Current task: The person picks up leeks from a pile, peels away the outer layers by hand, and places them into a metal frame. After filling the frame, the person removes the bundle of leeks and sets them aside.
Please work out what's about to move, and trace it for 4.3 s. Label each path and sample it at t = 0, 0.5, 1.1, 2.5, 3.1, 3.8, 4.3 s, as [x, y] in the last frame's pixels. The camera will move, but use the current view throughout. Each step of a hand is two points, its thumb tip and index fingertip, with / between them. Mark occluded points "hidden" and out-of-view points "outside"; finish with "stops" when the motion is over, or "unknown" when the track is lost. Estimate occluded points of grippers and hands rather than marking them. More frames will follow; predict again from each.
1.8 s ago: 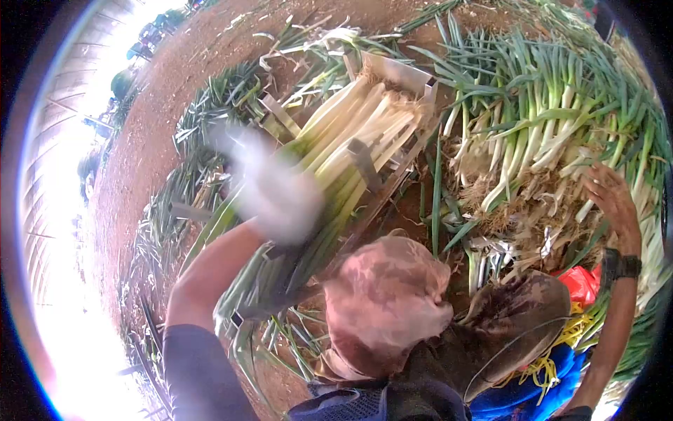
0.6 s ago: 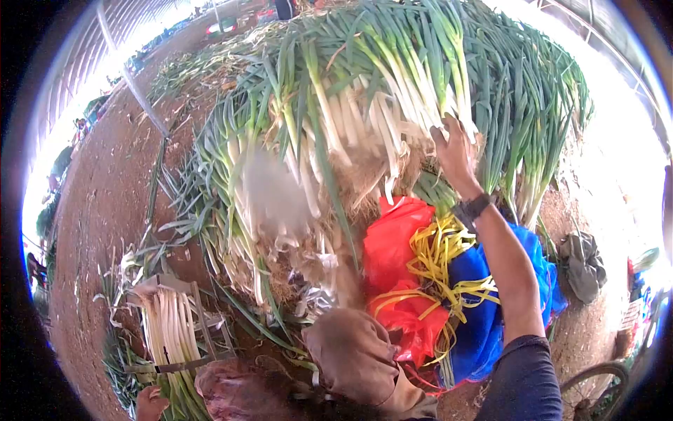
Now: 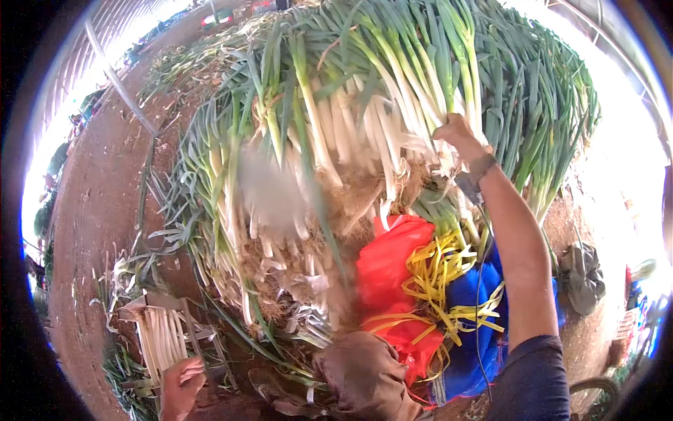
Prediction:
small bunch of leeks: [427, 74] [413, 71] [403, 62] outside hidden hidden outside
left hand: [199, 374]/[195, 358] [265, 356]/[264, 342] [256, 371]/[252, 356] outside outside unknown
right hand: [435, 127]/[442, 119] [414, 139]/[428, 128] [430, 140]/[428, 131] outside unknown

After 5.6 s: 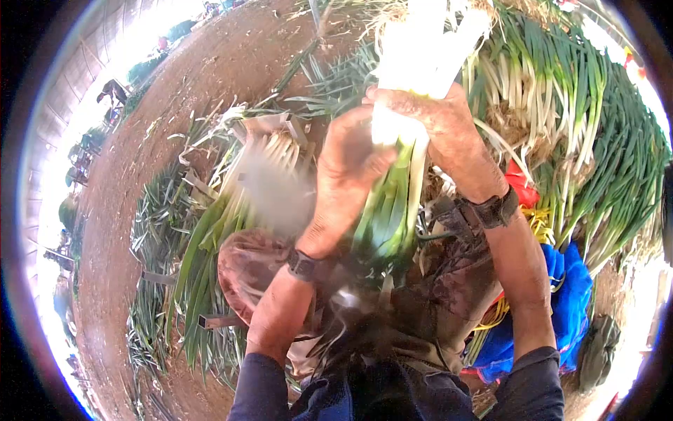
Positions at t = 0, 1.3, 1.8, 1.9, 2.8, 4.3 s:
small bunch of leeks: [397, 166] [383, 196] [319, 172] [250, 141] [155, 240] [224, 186]
left hand: [399, 155]/[372, 103] [418, 195]/[355, 151] [320, 83]/[267, 57] [220, 56]/[177, 39] [162, 251]/[152, 237] [210, 192]/[208, 180]
right hand: [387, 95]/[381, 83] [344, 103]/[347, 79] outside outside [326, 182]/[327, 168] [244, 183]/[242, 166]

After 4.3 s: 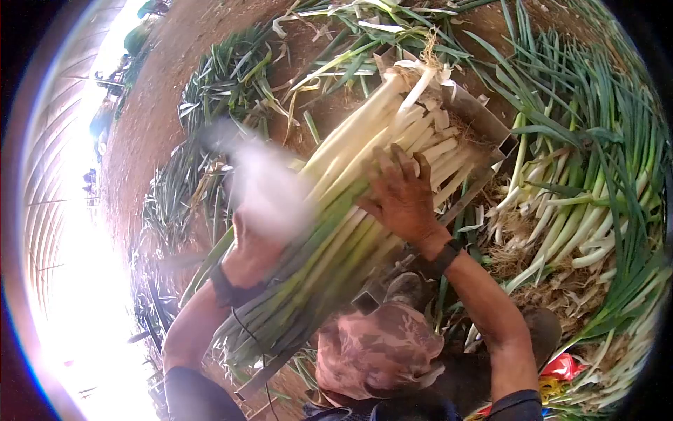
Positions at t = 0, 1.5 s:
left hand: [287, 191]/[290, 167] [309, 261]/[294, 209]
right hand: [358, 196]/[369, 160] [380, 133]/[383, 124]

